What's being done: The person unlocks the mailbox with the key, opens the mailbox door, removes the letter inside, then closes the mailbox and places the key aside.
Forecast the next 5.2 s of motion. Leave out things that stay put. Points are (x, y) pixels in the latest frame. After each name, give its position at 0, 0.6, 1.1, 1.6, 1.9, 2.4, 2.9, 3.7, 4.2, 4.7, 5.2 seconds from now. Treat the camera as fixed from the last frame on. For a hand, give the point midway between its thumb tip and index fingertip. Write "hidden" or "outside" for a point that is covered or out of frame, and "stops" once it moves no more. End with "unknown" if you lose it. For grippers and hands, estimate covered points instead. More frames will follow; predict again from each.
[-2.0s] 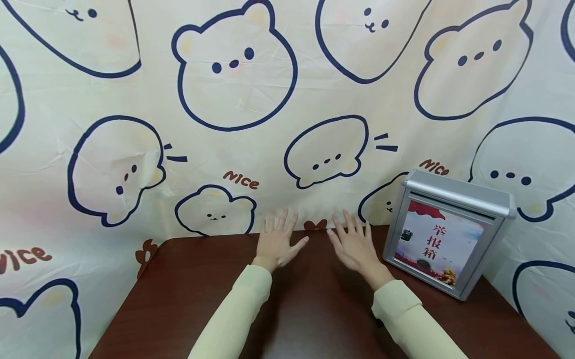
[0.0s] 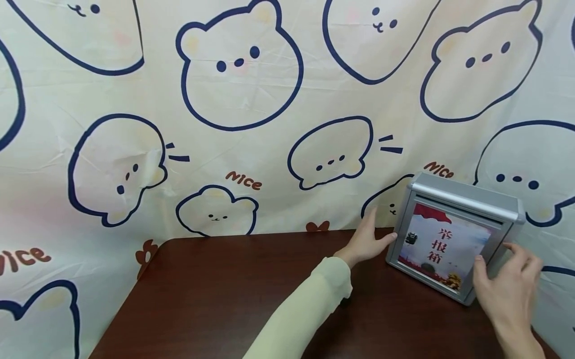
silver metal mailbox with picture door: (452, 239) (452, 239) (452, 238) (452, 238) (453, 239) (450, 238) (437, 231) (403, 220) (363, 212) (336, 210) (318, 208)
small black-headed key: (411, 238) (411, 238) (412, 238) (411, 239) (411, 241) (407, 239) (394, 234) (365, 227) (332, 225) (308, 223) (294, 227)
left hand: (381, 219) (395, 219) (402, 218) (401, 218) (401, 218) (397, 216) (383, 211) (353, 205) (318, 204) (294, 204) (278, 209)
right hand: (494, 253) (490, 247) (491, 247) (490, 249) (490, 250) (481, 249) (462, 243) (427, 228) (386, 216) (360, 210) (342, 206)

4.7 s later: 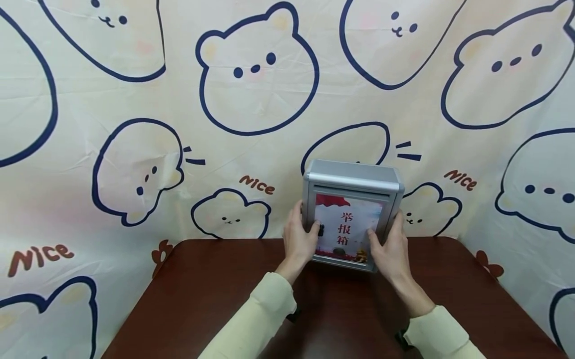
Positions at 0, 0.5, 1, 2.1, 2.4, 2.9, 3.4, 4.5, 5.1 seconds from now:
silver metal mailbox with picture door: (349, 216) (331, 215) (320, 220) (314, 227) stops
small black-headed key: (321, 229) (306, 233) (297, 238) (293, 244) stops
left hand: (306, 210) (291, 214) (281, 219) (278, 228) (277, 228) (272, 231) (267, 223) (278, 174) (278, 180)
right hand: (374, 217) (355, 213) (343, 217) (339, 223) (338, 224) (342, 230) (342, 243) (287, 249) (285, 252)

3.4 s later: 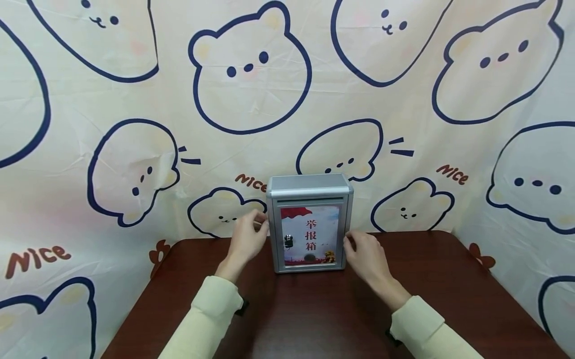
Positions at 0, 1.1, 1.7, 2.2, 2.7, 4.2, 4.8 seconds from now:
left hand: (263, 220) (273, 172) (273, 178) stops
right hand: (338, 239) (284, 246) stops

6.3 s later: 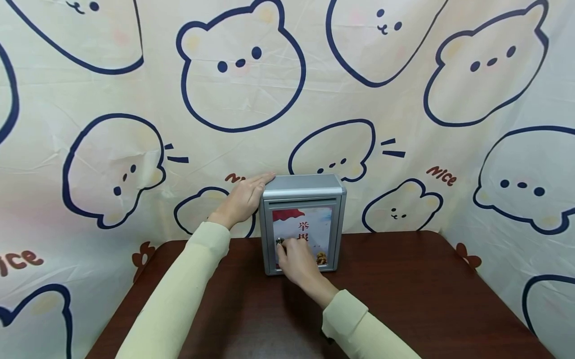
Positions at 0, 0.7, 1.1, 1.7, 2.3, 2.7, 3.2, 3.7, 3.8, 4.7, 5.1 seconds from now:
small black-headed key: (281, 243) (282, 245) (281, 246) (283, 248) (284, 250) (284, 252) (286, 254) (286, 257) (287, 257) (292, 262) (294, 264)
right hand: (273, 253) (275, 256) (275, 257) (277, 260) (278, 263) (280, 264) (281, 267) (285, 270) (285, 271) (289, 275) (290, 276)

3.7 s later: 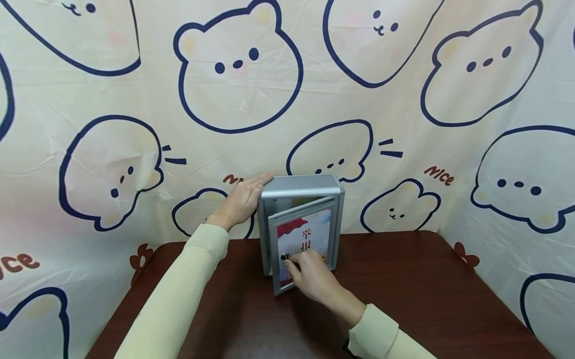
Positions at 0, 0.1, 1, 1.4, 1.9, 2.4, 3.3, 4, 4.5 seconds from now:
small black-headed key: (285, 257) (286, 258) (290, 262) (292, 265) (294, 267) (298, 270) (303, 274) (308, 277) (313, 279)
right hand: (283, 271) (284, 271) (287, 276) (288, 276) (290, 277) (294, 280) (299, 284) (304, 285) (308, 287)

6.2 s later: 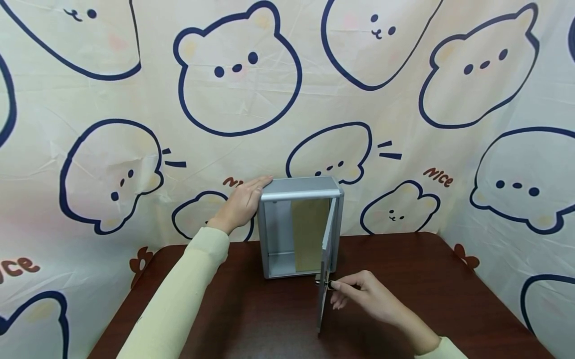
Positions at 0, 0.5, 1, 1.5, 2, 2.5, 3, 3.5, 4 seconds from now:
small black-headed key: (330, 284) (336, 286) (344, 286) (350, 285) (355, 284) stops
right hand: (327, 292) (332, 292) (339, 291) (344, 289) (348, 286) (349, 285) (360, 264) (368, 244) (351, 232)

